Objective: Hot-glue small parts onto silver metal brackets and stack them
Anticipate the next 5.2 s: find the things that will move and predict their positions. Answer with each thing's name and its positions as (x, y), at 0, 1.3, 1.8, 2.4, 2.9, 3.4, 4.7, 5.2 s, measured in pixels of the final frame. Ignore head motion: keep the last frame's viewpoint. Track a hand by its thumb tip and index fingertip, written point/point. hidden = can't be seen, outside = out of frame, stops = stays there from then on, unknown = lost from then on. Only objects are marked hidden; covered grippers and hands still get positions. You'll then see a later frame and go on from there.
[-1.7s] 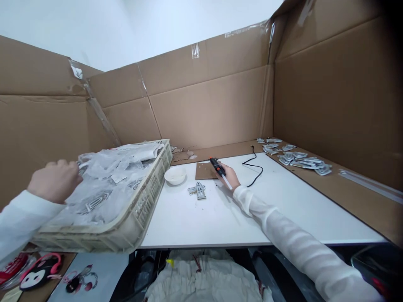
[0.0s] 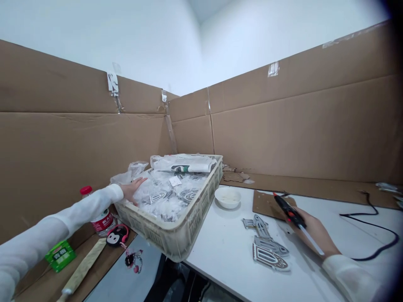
black and orange hot glue gun: (290, 211) (283, 216) (282, 213) (278, 218) (279, 214) (291, 206) (281, 211) (250, 220)
silver arched bracket: (155, 198) (155, 198) (155, 198) (165, 193) (205, 166) (271, 225) (259, 228) (259, 228)
translucent white wrapping sheet: (140, 183) (168, 126) (183, 147) stops
translucent white wrapping sheet: hidden hidden hidden hidden (181, 178) (229, 217) (223, 200) (201, 178)
left hand: (138, 205)/(147, 181) (171, 140)/(164, 126) unknown
right hand: (286, 218)/(285, 212) (283, 220)/(280, 213) (279, 221)/(274, 212) (279, 226)/(272, 216) (282, 223)/(275, 212) (290, 214)/(287, 208) (280, 219)/(278, 215) (251, 230)/(251, 223)

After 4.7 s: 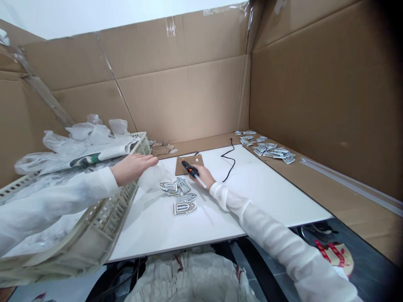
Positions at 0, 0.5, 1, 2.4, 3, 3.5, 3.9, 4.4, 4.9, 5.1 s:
black and orange hot glue gun: (190, 169) (169, 188) (171, 178) (191, 158) (189, 158) (186, 163) (187, 163) (188, 162) stops
silver arched bracket: (169, 187) (169, 187) (169, 187) (182, 160) (181, 159) (170, 160) (173, 161) stops
translucent white wrapping sheet: (151, 179) (116, 167) (51, 145) stops
right hand: (190, 176)/(189, 173) (170, 196)/(170, 190) (170, 184)/(172, 181) (183, 162)/(182, 160) (183, 163)/(182, 160) (184, 164)/(184, 172) (185, 163)/(188, 174) (186, 162)/(190, 173) (185, 161)/(191, 175) (187, 159)/(192, 171)

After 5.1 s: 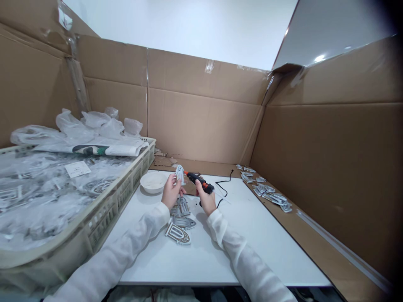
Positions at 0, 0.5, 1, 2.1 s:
right hand: (198, 179)/(198, 193) (201, 181)/(197, 186) (193, 185)/(193, 195) (198, 180)/(195, 184)

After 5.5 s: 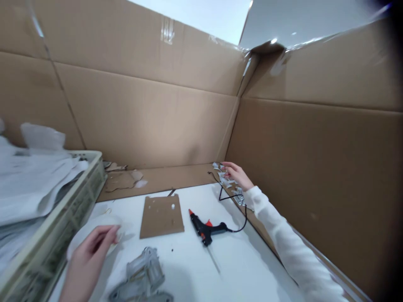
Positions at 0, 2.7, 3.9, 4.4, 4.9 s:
black and orange hot glue gun: (203, 228) (204, 226) (175, 278) (172, 276) (173, 274)
right hand: (225, 169)/(220, 165) (222, 241)/(207, 221) (170, 284)/(182, 284) (168, 281)/(181, 281) unknown

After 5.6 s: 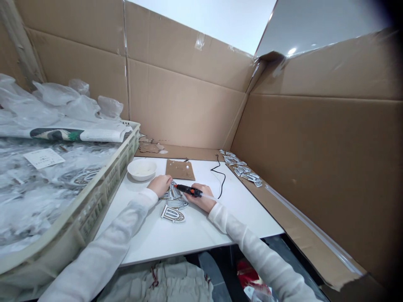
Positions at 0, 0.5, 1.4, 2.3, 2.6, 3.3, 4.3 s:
black and orange hot glue gun: (189, 190) (190, 191) (198, 166) (197, 171) (189, 177) (190, 178) (201, 169)
silver arched bracket: (175, 191) (175, 191) (175, 190) (169, 172) (170, 174) (172, 174) (177, 180)
left hand: (172, 179)/(173, 183) (172, 181)/(172, 182) (179, 196)/(178, 185) (169, 170)/(174, 169) (169, 169)/(176, 169) (171, 163)/(179, 170) (176, 169)/(180, 178)
right hand: (185, 193)/(192, 196) (186, 193)/(193, 196) (191, 174)/(192, 172) (191, 176)/(193, 178) (185, 182)/(190, 184) (186, 182)/(192, 186) (191, 174)/(192, 177)

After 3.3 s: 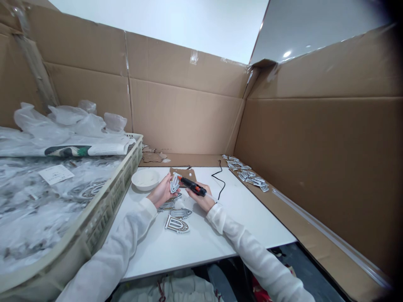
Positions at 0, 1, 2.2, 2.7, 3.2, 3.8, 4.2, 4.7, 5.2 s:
black and orange hot glue gun: (192, 186) (203, 176) (251, 163) (232, 164) (217, 167) (194, 173) (194, 174) (195, 173) (197, 172)
silver arched bracket: hidden hidden (173, 194) (176, 181) (176, 181) (180, 182) (180, 184) (181, 182) (187, 179)
left hand: (173, 172)/(181, 178) (178, 178)/(182, 186) (175, 195)/(173, 192) (179, 183)/(176, 178) (178, 185)/(175, 177) (152, 179)/(154, 180) (155, 176)/(154, 180) (167, 168)/(167, 170) (186, 186)/(188, 187)
right hand: (188, 190)/(194, 194) (193, 182)/(194, 185) (241, 161)/(243, 162) (225, 163)/(226, 163) unknown

